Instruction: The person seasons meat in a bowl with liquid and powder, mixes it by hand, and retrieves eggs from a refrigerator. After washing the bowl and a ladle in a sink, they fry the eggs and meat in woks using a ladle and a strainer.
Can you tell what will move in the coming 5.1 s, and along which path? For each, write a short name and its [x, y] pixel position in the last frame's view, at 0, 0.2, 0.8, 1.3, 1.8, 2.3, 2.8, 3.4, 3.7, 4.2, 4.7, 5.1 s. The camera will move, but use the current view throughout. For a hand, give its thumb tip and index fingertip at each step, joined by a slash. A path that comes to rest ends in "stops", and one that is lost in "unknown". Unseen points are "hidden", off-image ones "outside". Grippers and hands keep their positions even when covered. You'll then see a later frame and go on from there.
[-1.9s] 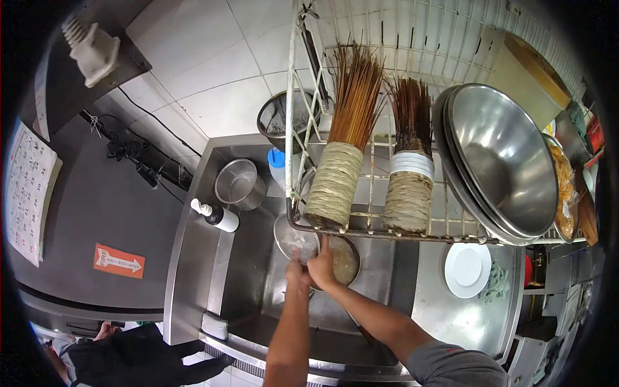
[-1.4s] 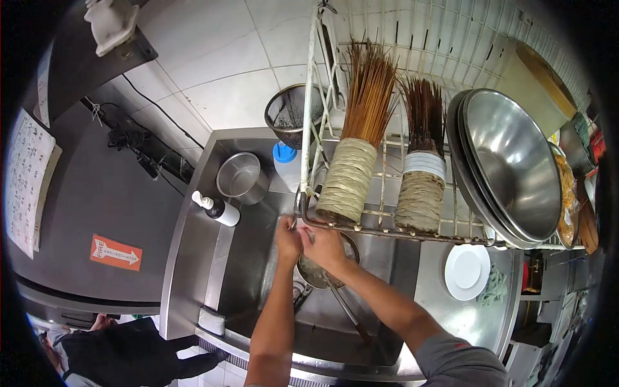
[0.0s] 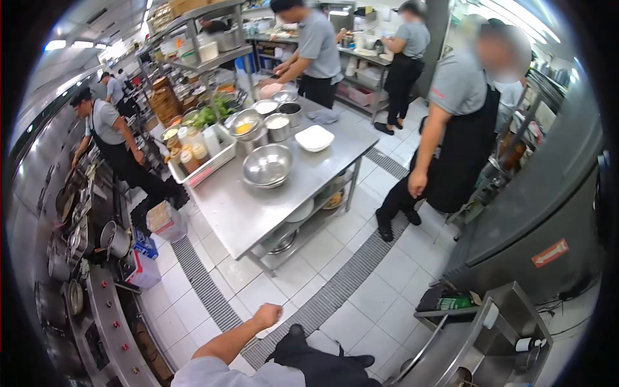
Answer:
small stainless steel bowl: hidden [481, 358] [324, 120] [284, 96] [284, 96] [284, 96] [284, 96] hidden hidden hidden hidden hidden
blue-grey cloth: [323, 116] [323, 116] [323, 116] [323, 116] [339, 129] [249, 199] [197, 214] [224, 245] [204, 197] hidden hidden hidden

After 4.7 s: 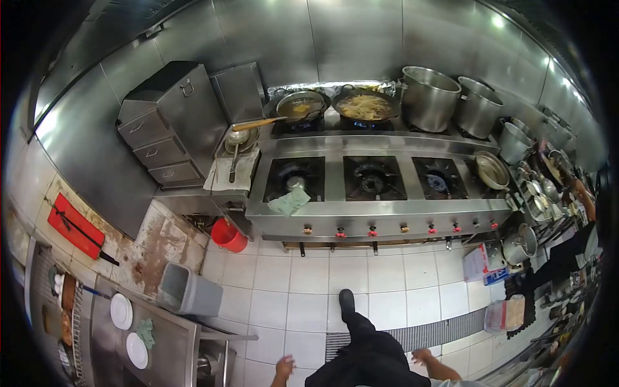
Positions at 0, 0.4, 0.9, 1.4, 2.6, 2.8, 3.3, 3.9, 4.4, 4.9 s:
left hand: [292, 361]/[292, 356] [275, 358]/[274, 354] [258, 311]/[257, 308] [208, 213]/[209, 211] [223, 204]/[226, 209] [223, 212]/[225, 216] [218, 249]/[218, 250] [213, 250]/[214, 252] [218, 170]/[223, 172] [233, 159]/[232, 162]
right hand: [411, 359]/[410, 357] [365, 278]/[365, 278] [289, 232]/[288, 234] [252, 202]/[253, 204] [255, 121]/[254, 124] [254, 121]/[254, 124] [259, 152]/[254, 159] [230, 167]/[230, 175] [254, 197]/[253, 203] [275, 208]/[273, 212]

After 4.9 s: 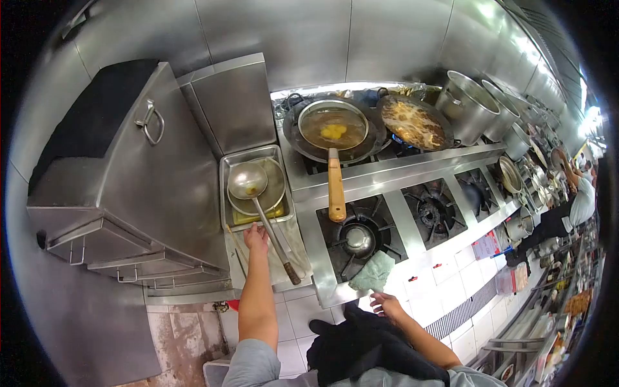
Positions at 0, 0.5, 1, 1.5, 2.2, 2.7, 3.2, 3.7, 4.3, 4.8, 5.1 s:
light wooden chopstick: [236, 245] [236, 245] [236, 245] [235, 249] [255, 246] [255, 239] [255, 239] [255, 239] [255, 239] hidden hidden
dark chopstick: [241, 265] [241, 265] [241, 265] [241, 265] [241, 265] [243, 269] [243, 268] [249, 249] [248, 243] [254, 244] [254, 244]
left hand: [254, 222]/[253, 227] [256, 233]/[255, 236] [254, 277]/[246, 279] [249, 270]/[247, 273] [270, 255]/[276, 259] [250, 283]/[243, 280] [256, 282]/[251, 283] [271, 259]/[270, 256] [274, 268]/[267, 243] [282, 287]/[274, 273] [279, 289]/[277, 282]
right hand: [376, 295]/[370, 298] [372, 290]/[367, 293] [362, 289]/[358, 292] [364, 288]/[360, 290] [364, 288]/[362, 290] [369, 288]/[365, 292] [367, 286]/[364, 290] [367, 288]/[364, 291] [359, 290]/[358, 291] [373, 280]/[376, 268] [374, 284]/[371, 276]

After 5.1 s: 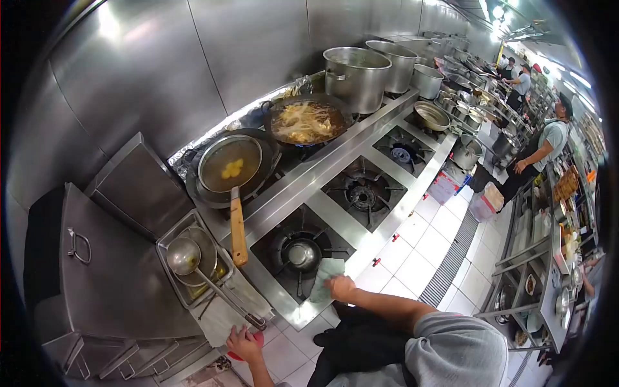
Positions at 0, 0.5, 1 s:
left hand: [249, 333]/[244, 327] [307, 384]/[304, 381] [304, 377]/[301, 378]
right hand: [333, 290]/[327, 284] [318, 312]/[315, 310] [222, 299]/[224, 304]

